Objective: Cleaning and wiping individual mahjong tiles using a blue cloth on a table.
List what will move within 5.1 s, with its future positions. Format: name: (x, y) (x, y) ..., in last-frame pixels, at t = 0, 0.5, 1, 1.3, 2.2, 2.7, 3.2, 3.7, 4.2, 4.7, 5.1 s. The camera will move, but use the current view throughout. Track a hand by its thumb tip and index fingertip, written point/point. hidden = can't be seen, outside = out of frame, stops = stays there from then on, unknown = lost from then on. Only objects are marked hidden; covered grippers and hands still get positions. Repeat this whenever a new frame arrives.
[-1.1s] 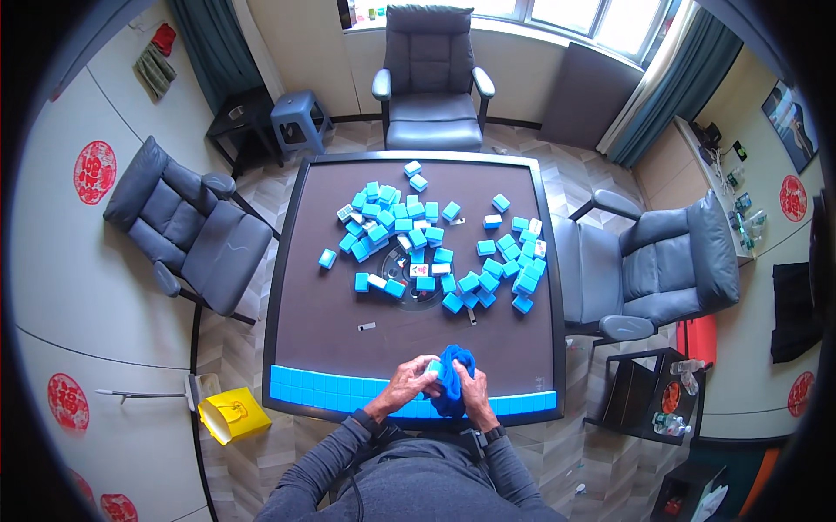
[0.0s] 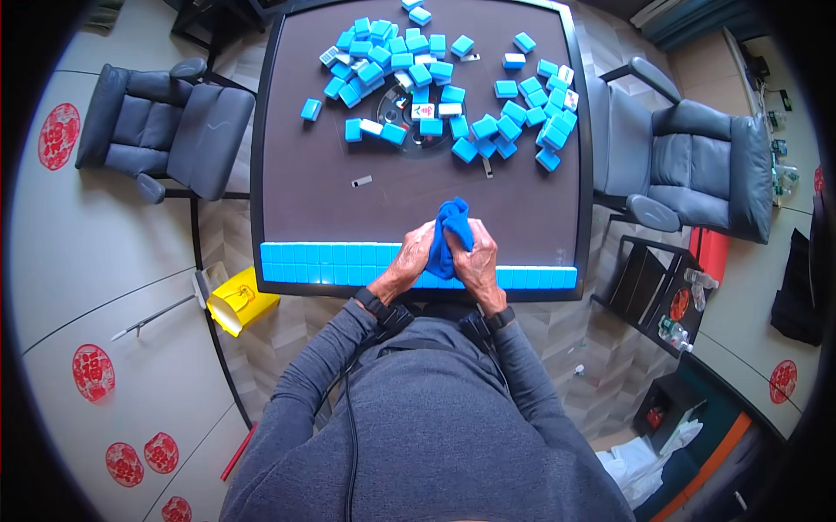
blue cloth: (449, 235) (478, 235) (494, 255) (491, 256) (487, 255) (491, 263) (485, 250) (484, 231) (467, 238) (475, 230) (473, 234)
blue and white mahjong tile: hidden (452, 245) (463, 228) (453, 228) (447, 257) stops
blue and white mahjong tile: (393, 134) (393, 134) (393, 134) (393, 134) (393, 134) (399, 135) (421, 178) (470, 233) (463, 232) (456, 232) (450, 232)
left hand: (436, 226)/(451, 224) (456, 245)/(460, 230) (465, 231)/(462, 215) (460, 230)/(451, 219) (446, 223)/(437, 211) (406, 146)/(394, 123) (428, 182)/(419, 166) (469, 242)/(468, 222) (454, 250)/(457, 219) (465, 243)/(463, 215) (454, 245)/(459, 221)
right hand: (446, 230)/(455, 224) (476, 226)/(482, 226) (499, 245)/(504, 250) (499, 246)/(503, 250) (492, 245)/(497, 246) (496, 251)/(502, 252) (491, 240)/(495, 238) (485, 216)/(483, 213) (464, 230)/(471, 220) (471, 218)/(473, 210) (471, 220)/(470, 215)

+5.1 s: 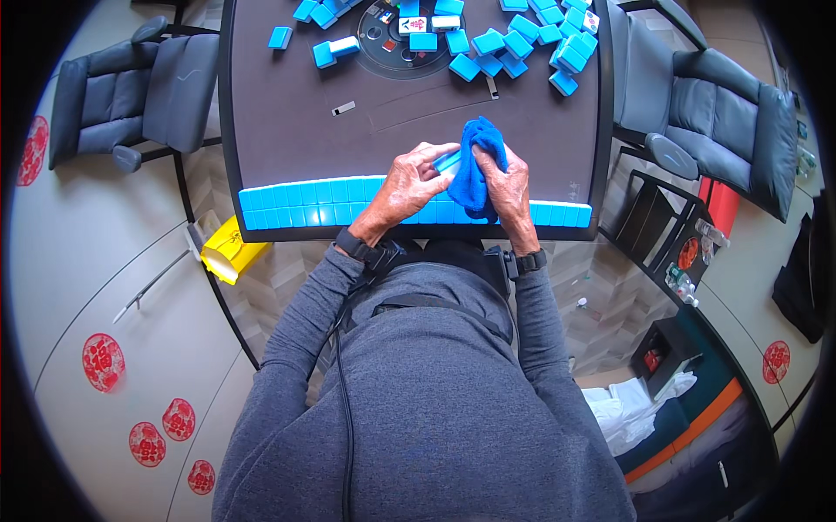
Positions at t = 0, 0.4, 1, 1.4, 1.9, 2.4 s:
blue cloth: (477, 164) (472, 163) (454, 158) (508, 164) (514, 184) (510, 181)
blue and white mahjong tile: (448, 164) (445, 173) (466, 170) (478, 168) (466, 167) (465, 187)
left hand: (454, 178)/(459, 148) (447, 191)/(450, 156) (447, 181)/(435, 165) (477, 181)/(480, 156) (462, 166)/(480, 155) (461, 189)/(473, 181)
right hand: (474, 148)/(473, 142) (466, 152)/(470, 148) (452, 168)/(463, 148) (504, 156)/(517, 149) (516, 176)/(527, 171) (512, 173)/(523, 167)

